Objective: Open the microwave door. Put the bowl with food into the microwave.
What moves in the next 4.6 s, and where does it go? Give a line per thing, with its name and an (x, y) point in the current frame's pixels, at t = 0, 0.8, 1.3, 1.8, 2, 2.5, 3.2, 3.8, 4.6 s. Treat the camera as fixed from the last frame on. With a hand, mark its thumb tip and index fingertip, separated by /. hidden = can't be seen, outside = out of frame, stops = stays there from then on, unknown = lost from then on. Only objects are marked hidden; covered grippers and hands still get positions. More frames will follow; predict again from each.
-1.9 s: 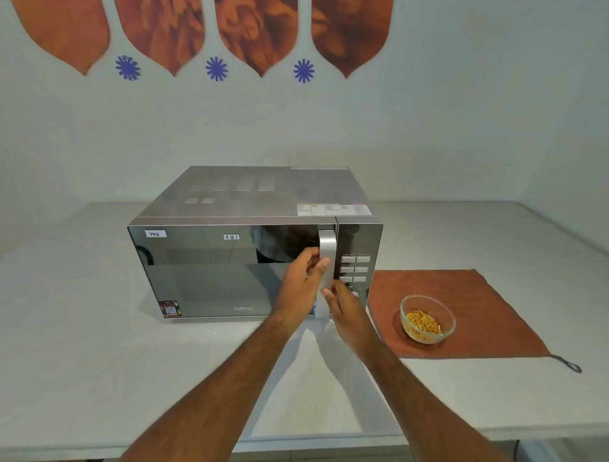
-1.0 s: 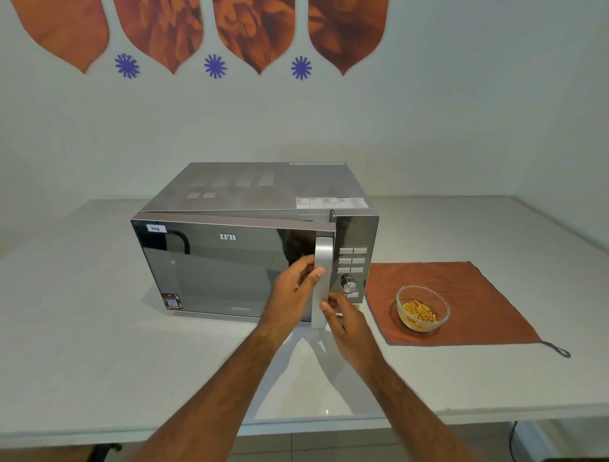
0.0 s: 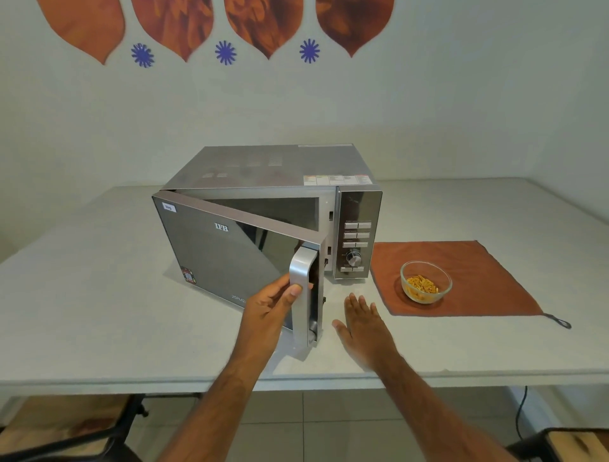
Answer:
microwave door: (234, 261) (207, 280) (180, 294) (148, 306) (134, 311) (124, 306) stops
left hand: (295, 287)/(300, 276) (207, 345)/(222, 338) (127, 379)/(154, 367) (50, 409)/(93, 386) (4, 392)/(42, 377) (115, 278)/(100, 232) (289, 319)/(268, 296) (286, 325)/(268, 303) (398, 281)/(397, 290)
right hand: (336, 320)/(348, 296) (337, 322)/(349, 299) (339, 323)/(350, 300) (338, 323)/(348, 301) (338, 323)/(348, 300) (337, 323)/(347, 300) (337, 322)/(347, 299) (349, 313)/(349, 305) (440, 280)/(446, 289)

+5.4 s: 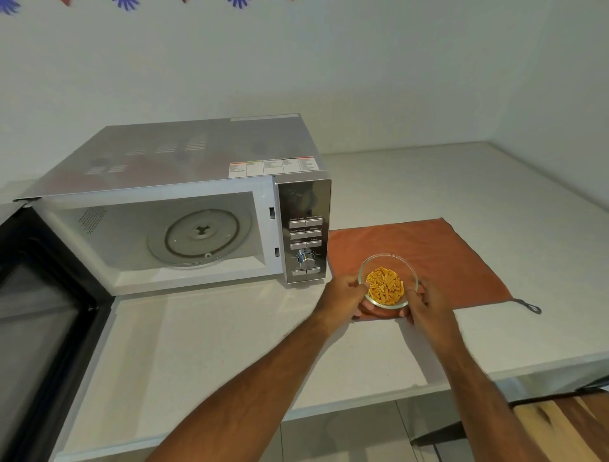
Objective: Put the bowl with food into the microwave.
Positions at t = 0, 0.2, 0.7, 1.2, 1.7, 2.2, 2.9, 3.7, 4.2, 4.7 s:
glass bowl with yellow food: (386, 282) (381, 286) (322, 307) (245, 300) (198, 257) (194, 231) stops
left hand: (363, 283)/(370, 285) (358, 289)/(366, 288) (300, 317)/(305, 317) (220, 304)/(225, 312) (175, 264)/(177, 272) (172, 232)/(174, 238) (175, 227)/(180, 237) (167, 232)/(181, 240) (166, 295)/(180, 299) (216, 332)/(213, 316)
right hand: (406, 282)/(399, 285) (400, 282)/(396, 292) (346, 307)/(338, 300) (270, 297)/(267, 289) (219, 250)/(226, 251) (217, 230)/(210, 230) (216, 223)/(218, 218) (220, 226)/(213, 232) (230, 277)/(224, 278) (253, 325)/(249, 312)

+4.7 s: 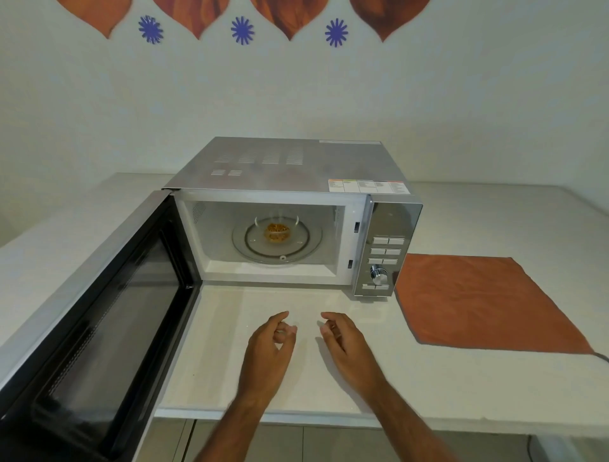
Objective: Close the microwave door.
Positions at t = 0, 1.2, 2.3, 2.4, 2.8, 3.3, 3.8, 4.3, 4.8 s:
microwave door: (107, 324) (107, 324) (171, 310) (179, 308) (223, 289) (251, 274) (262, 265) (265, 255) (265, 250)
left hand: (292, 327)/(288, 312) (169, 272)/(166, 249) (35, 356)/(69, 344) (64, 369)/(96, 358) (183, 379)/(216, 377) (308, 318)/(321, 322) (347, 274)/(352, 274) (356, 252)/(357, 244) (359, 241)/(359, 233)
right hand: (325, 327)/(321, 315) (331, 358)/(347, 323) (333, 358)/(347, 323) (331, 357)/(346, 323) (337, 357)/(347, 327) (355, 354)/(350, 331) (370, 324)/(364, 329) (347, 293)/(345, 288) (351, 282)/(349, 273)

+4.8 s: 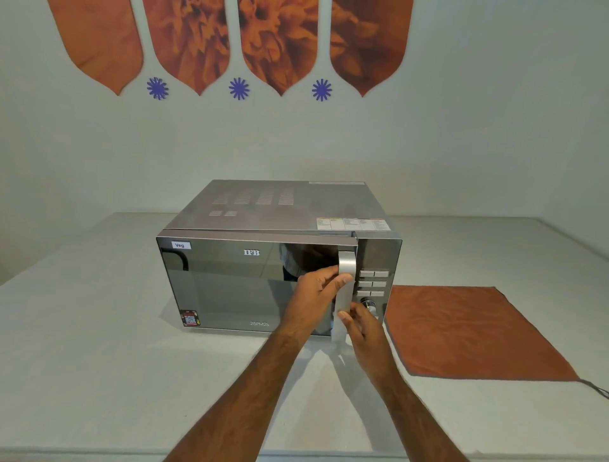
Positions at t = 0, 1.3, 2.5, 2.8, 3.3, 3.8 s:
left hand: (346, 274)/(346, 267) (346, 267)/(348, 263) (322, 347)/(312, 320) (297, 361)/(285, 334) (264, 374)/(247, 344) (265, 369)/(249, 337)
right hand: (341, 313)/(339, 305) (341, 305)/(338, 300) (345, 364)/(357, 337) (359, 374)/(374, 344) (357, 381)/(375, 348) (362, 381)/(382, 348)

